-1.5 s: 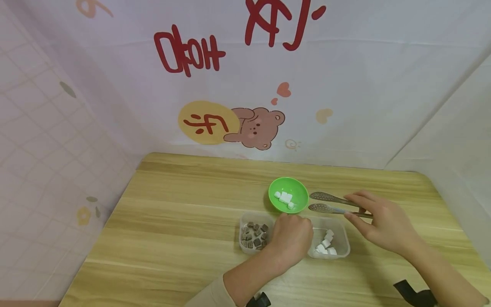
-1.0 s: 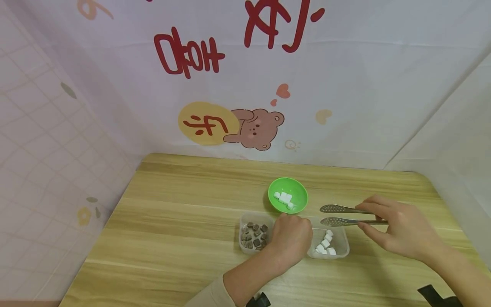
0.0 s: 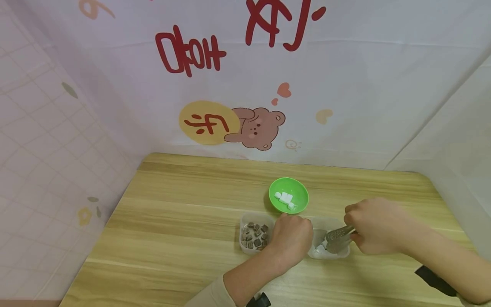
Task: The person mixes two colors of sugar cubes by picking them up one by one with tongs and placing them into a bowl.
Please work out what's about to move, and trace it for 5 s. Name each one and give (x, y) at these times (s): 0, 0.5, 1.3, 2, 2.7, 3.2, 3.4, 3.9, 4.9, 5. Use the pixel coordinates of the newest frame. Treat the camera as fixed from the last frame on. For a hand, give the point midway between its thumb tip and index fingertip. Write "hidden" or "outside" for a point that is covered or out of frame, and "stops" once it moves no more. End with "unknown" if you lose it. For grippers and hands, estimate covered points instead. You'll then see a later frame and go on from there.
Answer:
metal tongs: (341, 235) (338, 241) (349, 230) (329, 197) (330, 198) (346, 205) (352, 212) (347, 230) (334, 238) (334, 238)
white sugar cube: hidden hidden (328, 238) (304, 195) (293, 201) stops
right hand: (362, 237) (359, 237) (363, 236) (337, 201) (338, 201) (353, 209) (358, 214) (354, 232) (353, 242) (354, 243)

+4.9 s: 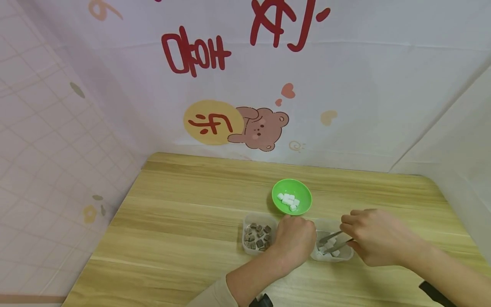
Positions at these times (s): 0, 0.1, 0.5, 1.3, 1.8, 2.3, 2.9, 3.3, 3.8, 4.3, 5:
metal tongs: (338, 240) (338, 240) (335, 241) (347, 233) (346, 210) (325, 202) (343, 206) (355, 222) (346, 235) (334, 243) (340, 239)
white sugar cube: (322, 249) (322, 249) (323, 245) (324, 236) (318, 209) (297, 202) (285, 204) stops
white sugar cube: hidden hidden hidden hidden (319, 255) (319, 255) (319, 255) (319, 255) (319, 255) (319, 251) (318, 245)
right hand: (357, 244) (358, 245) (354, 244) (358, 237) (357, 214) (331, 203) (349, 209) (361, 223) (357, 239) (353, 248) (351, 243)

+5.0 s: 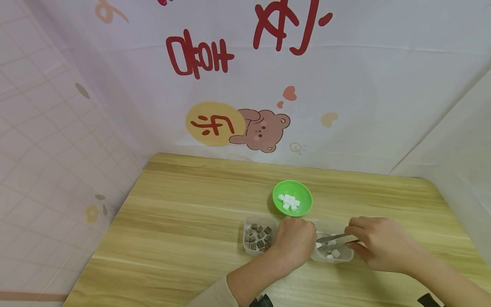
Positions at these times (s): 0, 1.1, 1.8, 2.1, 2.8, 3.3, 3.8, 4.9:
metal tongs: (340, 240) (342, 204) (327, 203) (335, 204) (355, 223) (353, 233) (344, 237) (341, 235)
white sugar cube: (318, 246) (312, 201) (297, 203) hidden hidden hidden hidden hidden
right hand: (351, 244) (351, 208) (332, 207) (341, 207) (362, 226) (362, 237) (356, 239) (354, 239)

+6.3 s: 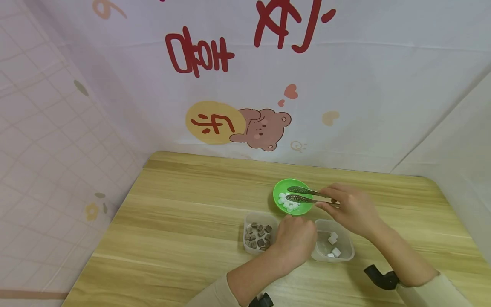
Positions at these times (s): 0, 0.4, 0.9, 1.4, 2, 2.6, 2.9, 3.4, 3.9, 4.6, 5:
metal tongs: (314, 197) (330, 200) (353, 212) (356, 226) (344, 232) (336, 237) (338, 236) (347, 231) (353, 210) (327, 198) (339, 199)
white sugar cube: (332, 240) (332, 240) (332, 240) (332, 240) (332, 240) (328, 241) (326, 241) (324, 233) (323, 207) (300, 194) (293, 191)
right hand: (319, 202) (336, 204) (362, 214) (365, 227) (363, 233) (362, 233) (360, 236) (359, 236) (364, 216) (337, 202) (347, 202)

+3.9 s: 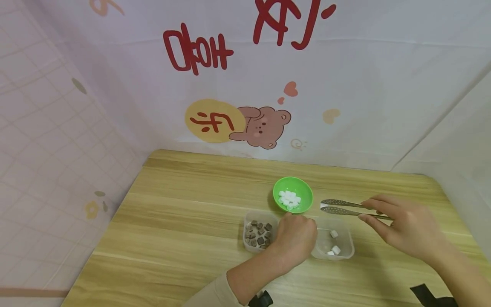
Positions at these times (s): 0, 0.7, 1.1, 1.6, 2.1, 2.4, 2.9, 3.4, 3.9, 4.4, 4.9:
metal tongs: (353, 209) (327, 196) (339, 197) (358, 205) (362, 218) (357, 223) (344, 228) (332, 236) (332, 236) (345, 224) (346, 199)
white sugar cube: (323, 206) (300, 192) (293, 189) stops
white sugar cube: (334, 234) (334, 234) (334, 234) (334, 234) (334, 234) (334, 234) (334, 234) (334, 234) (334, 235) (323, 225) (316, 195)
right hand: (364, 215) (336, 201) (347, 201) (367, 208) (370, 219) (368, 225) (367, 232) (363, 236) (362, 237) (354, 227) (356, 203)

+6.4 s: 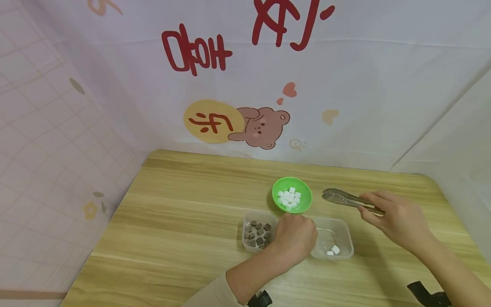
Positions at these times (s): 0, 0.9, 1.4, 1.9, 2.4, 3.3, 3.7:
metal tongs: (351, 200) (354, 230) (339, 241) (337, 243) (342, 238) (353, 209) (333, 196)
white sugar cube: (330, 253) (330, 253) (330, 253) (327, 248) (324, 244) (323, 208) (305, 190)
right hand: (363, 205) (365, 233) (359, 242) (355, 244) (354, 241) (363, 213) (341, 199)

